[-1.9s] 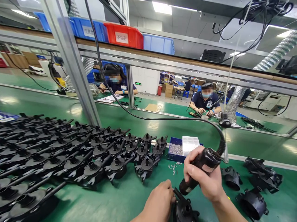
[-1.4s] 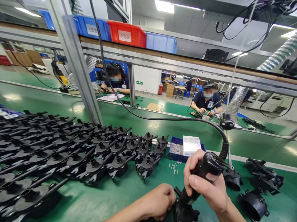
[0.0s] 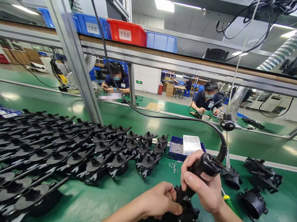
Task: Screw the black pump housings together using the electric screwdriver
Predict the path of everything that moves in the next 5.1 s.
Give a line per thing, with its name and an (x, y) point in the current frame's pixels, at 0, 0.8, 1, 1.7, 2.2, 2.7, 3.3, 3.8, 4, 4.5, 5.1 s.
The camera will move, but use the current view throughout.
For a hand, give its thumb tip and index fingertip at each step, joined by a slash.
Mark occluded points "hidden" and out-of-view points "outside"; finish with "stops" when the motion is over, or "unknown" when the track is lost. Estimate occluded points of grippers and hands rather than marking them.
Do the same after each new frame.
black electric screwdriver: (197, 178) (195, 177) (201, 179) (203, 175) (201, 177) (200, 178) (202, 180) (201, 179) (201, 180) stops
black pump housing: (186, 213) (186, 214) (187, 216) (181, 202) stops
right hand: (185, 171)/(188, 167) (181, 166)/(183, 167) (187, 171)/(189, 170) (191, 169)/(192, 168) (191, 173)/(190, 171) (189, 172)/(189, 170) (190, 176)/(188, 173) (187, 174)/(187, 174) stops

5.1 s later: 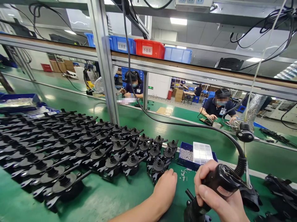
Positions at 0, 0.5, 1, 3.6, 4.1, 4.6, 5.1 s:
black electric screwdriver: (215, 189) (214, 189) (212, 188) (211, 186) (226, 183) (213, 178) (203, 175)
black pump housing: (195, 212) (195, 212) (195, 212) outside (211, 216) (200, 201) (193, 191)
left hand: (171, 180)/(174, 182) (174, 183)/(178, 182) (188, 206)/(183, 206) (191, 220)/(186, 210) outside/(199, 184) (201, 220)/(198, 184) (202, 219)/(203, 182)
right hand: (202, 183)/(201, 181) (201, 181)/(200, 179) (199, 181)/(199, 179) (195, 177)/(197, 167) (213, 167)/(210, 168) (200, 166)/(198, 170) (189, 166)/(191, 167)

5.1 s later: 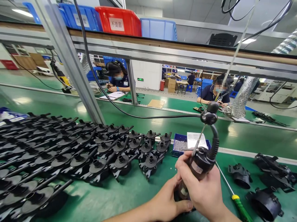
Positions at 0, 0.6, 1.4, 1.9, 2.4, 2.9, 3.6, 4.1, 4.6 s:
black electric screwdriver: (195, 171) (197, 176) (222, 169) (212, 163) (210, 165) (209, 164) (209, 166) (220, 173) (210, 178)
black pump housing: (182, 198) (182, 195) (184, 193) (183, 193) (183, 193) (184, 192) (184, 192) (185, 193) (183, 191)
left hand: (197, 211)/(198, 173) (198, 209)/(197, 175) (190, 205)/(183, 166) (188, 203)/(183, 169) (188, 204)/(182, 170) (188, 202)/(182, 169) (188, 201)/(182, 169) (189, 205)/(184, 168) (191, 205)/(185, 169)
right hand: (179, 163)/(182, 164) (181, 170)/(180, 174) (208, 155)/(211, 156) (197, 160)/(198, 156) (192, 161)/(195, 161) (193, 162)/(197, 165) (194, 161)/(195, 163) (203, 166)/(206, 164) (197, 187)/(200, 178)

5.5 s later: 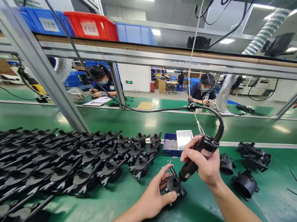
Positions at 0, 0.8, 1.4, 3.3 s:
black electric screwdriver: (198, 157) (191, 161) (185, 162) (181, 178)
black pump housing: (174, 187) (175, 192) (181, 201) hidden
left hand: (178, 195)/(172, 166) (181, 204)/(174, 170) outside/(183, 179) unknown
right hand: (187, 148)/(190, 147) (179, 153)/(182, 158) (175, 156)/(178, 160) (167, 177)/(172, 176)

